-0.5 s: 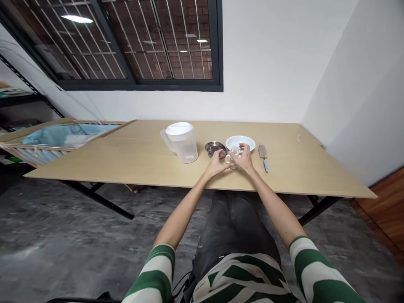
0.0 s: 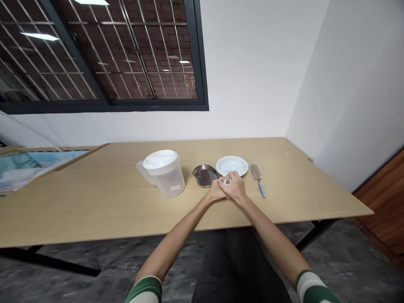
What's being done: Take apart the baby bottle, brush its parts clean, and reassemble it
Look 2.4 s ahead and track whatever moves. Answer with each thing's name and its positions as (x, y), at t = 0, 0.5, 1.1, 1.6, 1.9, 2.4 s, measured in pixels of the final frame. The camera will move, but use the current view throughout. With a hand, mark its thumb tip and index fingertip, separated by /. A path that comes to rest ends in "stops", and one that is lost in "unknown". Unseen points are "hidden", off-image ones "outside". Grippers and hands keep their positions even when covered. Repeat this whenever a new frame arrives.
clear bottle cap: (227, 181) (227, 177) (235, 155) (231, 169) stops
right hand: (220, 181)/(226, 180) (224, 180)/(230, 181) (228, 159)/(232, 160) (230, 176)/(231, 169) (222, 167)/(229, 168) (224, 186)/(231, 182)

